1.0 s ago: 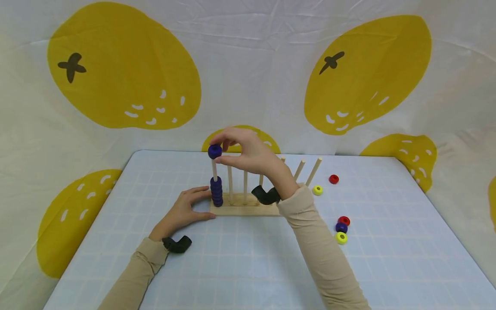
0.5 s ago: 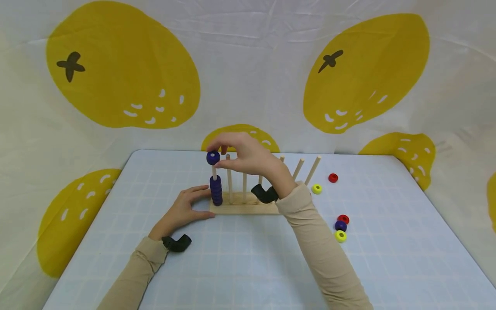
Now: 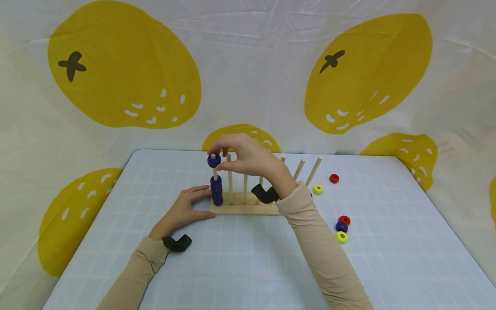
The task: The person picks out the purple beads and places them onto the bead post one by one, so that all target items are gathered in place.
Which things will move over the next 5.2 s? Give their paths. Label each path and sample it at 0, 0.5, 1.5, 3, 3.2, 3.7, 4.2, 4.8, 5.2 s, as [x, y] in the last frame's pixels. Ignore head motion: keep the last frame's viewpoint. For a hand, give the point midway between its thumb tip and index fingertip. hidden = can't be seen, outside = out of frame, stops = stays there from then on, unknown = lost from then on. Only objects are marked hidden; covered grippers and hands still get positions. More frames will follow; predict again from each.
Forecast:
purple bead: [214, 160] [215, 175] stops
right hand: [210, 162] [210, 161] [211, 151] [274, 177] [288, 182] [322, 191] [336, 200] [340, 216] [346, 229]

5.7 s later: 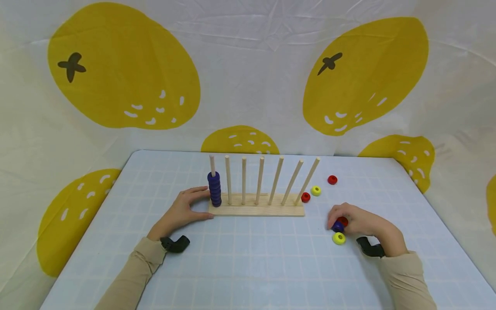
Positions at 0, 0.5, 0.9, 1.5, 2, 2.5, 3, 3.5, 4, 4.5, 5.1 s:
purple bead: [338, 226] [337, 225] [335, 219] [330, 209] [327, 203] [325, 199] [322, 197] [318, 198] [313, 196] [308, 186] [294, 171]
right hand: [337, 234] [335, 231] [334, 223] [328, 213] [326, 207] [324, 204] [321, 201] [316, 203] [312, 201] [307, 191] [291, 176]

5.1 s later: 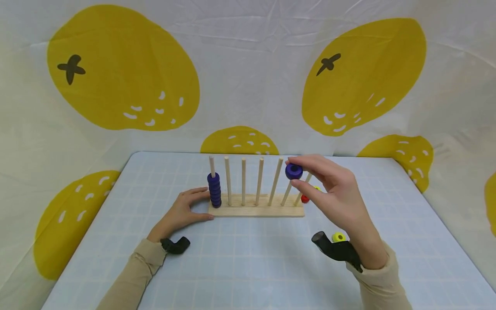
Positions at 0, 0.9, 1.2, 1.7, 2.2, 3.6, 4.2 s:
purple bead: [294, 171] [257, 147] [246, 138] [221, 137] [210, 143] [213, 171] [213, 171]
right hand: [291, 177] [255, 150] [243, 141] [218, 139] [206, 144] [206, 158] [209, 145]

